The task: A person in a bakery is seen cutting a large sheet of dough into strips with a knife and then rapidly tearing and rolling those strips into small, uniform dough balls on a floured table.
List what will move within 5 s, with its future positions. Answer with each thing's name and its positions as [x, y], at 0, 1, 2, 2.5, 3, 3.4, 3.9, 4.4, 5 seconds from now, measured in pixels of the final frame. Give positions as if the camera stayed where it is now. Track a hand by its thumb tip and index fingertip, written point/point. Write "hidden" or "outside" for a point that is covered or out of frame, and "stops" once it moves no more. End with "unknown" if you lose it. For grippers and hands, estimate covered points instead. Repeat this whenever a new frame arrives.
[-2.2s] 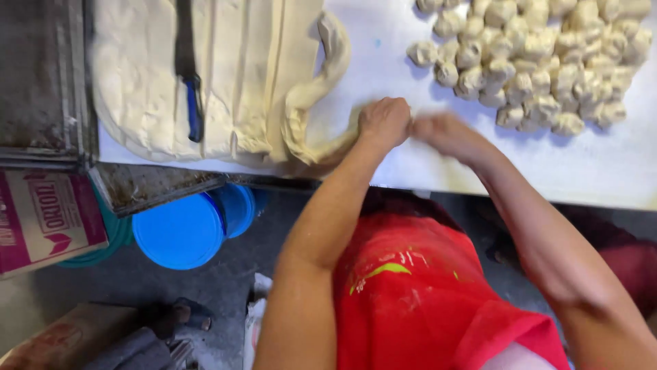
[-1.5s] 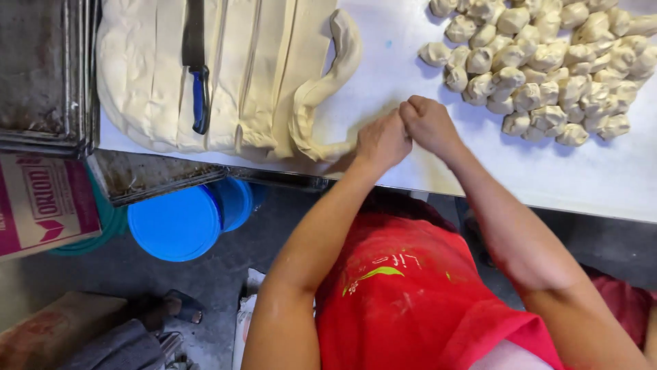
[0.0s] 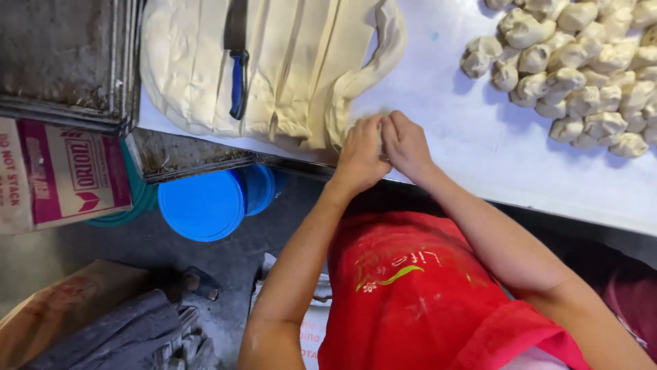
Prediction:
long rolled dough rope: [354, 84] [377, 98] [383, 111] [385, 101] [382, 99] [382, 93] [385, 77] [391, 65] [396, 112]
left hand: [386, 160]/[382, 120] [381, 115]/[362, 101] [493, 153]/[482, 144] [452, 139]/[451, 119] [468, 124]/[463, 121] [432, 135]/[431, 117] [447, 98]/[439, 98] [424, 140]/[421, 101] [433, 57]/[426, 6]
right hand: [384, 118]/[387, 129] [442, 151]/[438, 133] [498, 118]/[496, 132] [552, 88]/[539, 86] [489, 127]/[477, 139] [470, 97]/[460, 94] [449, 182]/[448, 191] [426, 94]/[423, 107] [497, 83]/[508, 56]

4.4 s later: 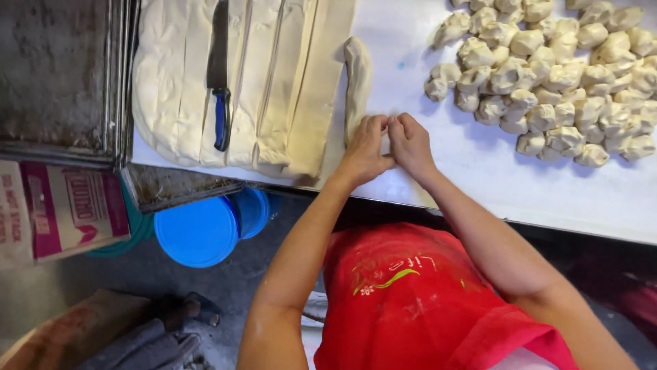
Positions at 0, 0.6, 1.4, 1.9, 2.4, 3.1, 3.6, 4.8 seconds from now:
long rolled dough rope: [357, 95] [366, 136] [399, 155] [388, 158] [380, 156] [369, 152] [358, 157] [355, 147]
left hand: [393, 161]/[387, 126] [396, 85]/[383, 42] [437, 171]/[437, 136] [435, 180]/[443, 141] [447, 142]/[446, 121] [434, 136]/[427, 137] [402, 159]/[398, 138] [401, 126]/[396, 126]
right hand: [393, 119]/[392, 131] [447, 109]/[454, 85] [456, 168]/[468, 136] [447, 139]/[443, 151] [452, 164]/[452, 179] [454, 161]/[442, 180] [404, 130]/[402, 142] [398, 225]/[402, 230]

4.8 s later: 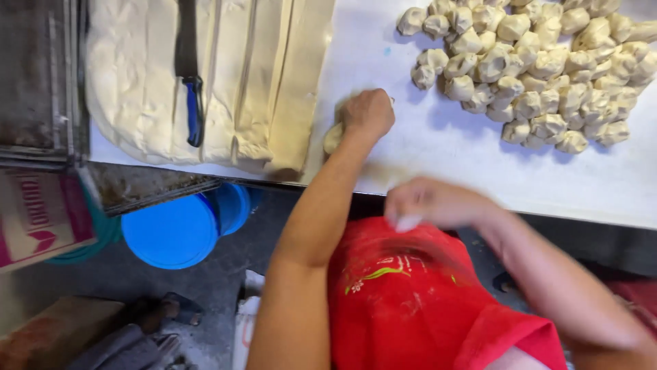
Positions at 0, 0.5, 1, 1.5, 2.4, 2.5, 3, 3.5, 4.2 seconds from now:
long rolled dough rope: [339, 134] [348, 133] [337, 95] [367, 138] [373, 85] [372, 93] [364, 135] [362, 131] [358, 126]
left hand: [387, 110]/[381, 110] [358, 150]/[349, 116] [392, 95]/[369, 71] [358, 149]/[357, 129] [387, 74]/[367, 79] [399, 145]/[383, 100] [355, 144]/[360, 121] [369, 142]/[366, 131] [377, 125]/[349, 119]
right hand: [389, 217]/[393, 222] [358, 113]/[360, 125] [400, 167]/[395, 166] [380, 151]/[382, 130] [396, 191]/[395, 173] [428, 145]/[442, 98] [381, 124]/[377, 112] [362, 111]/[369, 120] [422, 97]/[436, 79]

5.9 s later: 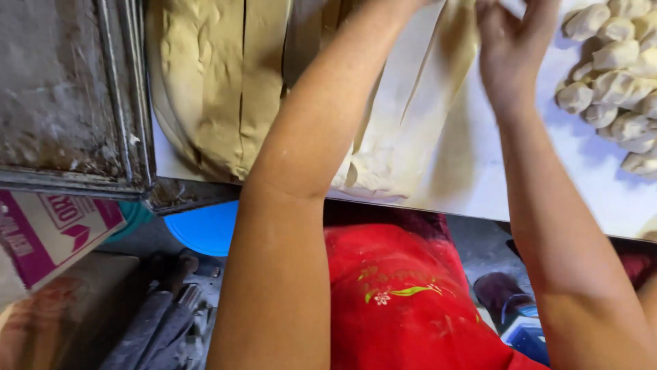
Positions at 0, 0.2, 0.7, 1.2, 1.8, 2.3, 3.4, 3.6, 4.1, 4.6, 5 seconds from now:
long cut dough strip: [443, 92] [414, 140] [415, 272] [550, 199] [551, 199] [548, 203] [541, 177] [491, 184] [442, 165] [454, 159] [457, 169]
left hand: [543, 98]/[542, 99] [589, 238]/[578, 235] outside [519, 244]/[488, 203] [540, 144]/[543, 101] [518, 173]/[529, 144] [585, 211]/[567, 187] [510, 222]/[522, 189] [538, 154]/[548, 131] [513, 202]/[508, 184] [523, 214]/[503, 191]
right hand: [474, 23]/outside [413, 85]/[451, 26] [448, 262]/[409, 231] [606, 237]/[623, 216] [515, 165]/[544, 137] [502, 181]/[521, 154] [587, 212]/[592, 195] [531, 233]/[540, 197] [542, 152]/[545, 132] [529, 209]/[540, 188] [544, 168]/[556, 145]

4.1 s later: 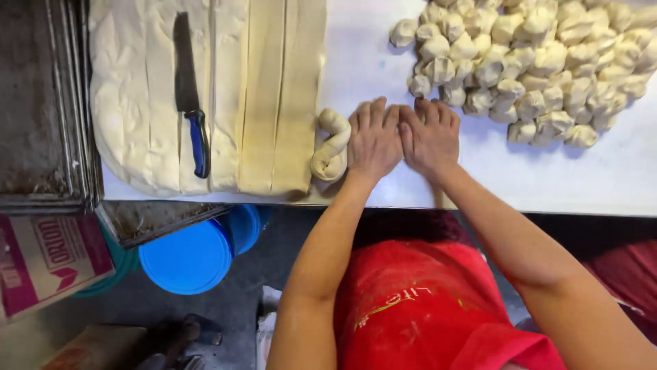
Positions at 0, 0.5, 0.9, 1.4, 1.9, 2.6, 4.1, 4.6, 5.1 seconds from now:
long cut dough strip: [337, 154] [347, 150] [349, 156] [347, 168] [339, 164] [331, 162] [330, 151] [327, 149] [346, 144]
left hand: [397, 122]/[396, 101] [402, 174]/[388, 156] [404, 178]/[384, 162] [430, 178]/[426, 152] [432, 183]/[431, 165] [405, 175]/[402, 156] [382, 180]/[376, 152] [387, 155]/[379, 159] [347, 156]/[331, 145]
right hand: [403, 121]/[403, 105] [418, 177]/[419, 154] [404, 132]/[411, 112] [451, 172]/[452, 151] [436, 147]/[435, 159] [424, 147]/[422, 149] [440, 137]/[440, 124] [385, 195]/[384, 203] [355, 193]/[355, 168]

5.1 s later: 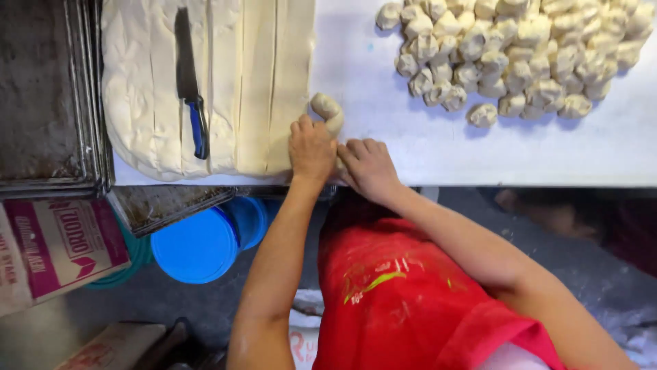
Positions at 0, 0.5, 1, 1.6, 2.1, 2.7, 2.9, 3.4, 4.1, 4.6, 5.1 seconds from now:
long cut dough strip: [331, 123] [383, 147] [357, 152] [358, 157] [345, 154] [339, 149] [329, 153] [332, 145] [388, 138] [356, 140] [377, 134]
left hand: [333, 136]/[317, 125] [423, 175]/[411, 148] [413, 163]/[412, 132] [419, 149]/[414, 123] [417, 162]/[408, 151] [381, 155]/[380, 137] [385, 158]/[378, 133] [385, 172]/[389, 121] [401, 155]/[391, 125] [398, 153]/[392, 136] [391, 154]/[385, 121]
right hand: [341, 170]/[340, 145] [432, 160]/[449, 126] [424, 127]/[423, 140] [457, 139]/[467, 124] [411, 129]/[413, 143] [397, 125]/[395, 124] [377, 125]/[382, 137] [406, 139]/[417, 102] [416, 144]/[419, 123] [399, 122]/[400, 130] [444, 128]/[450, 108]

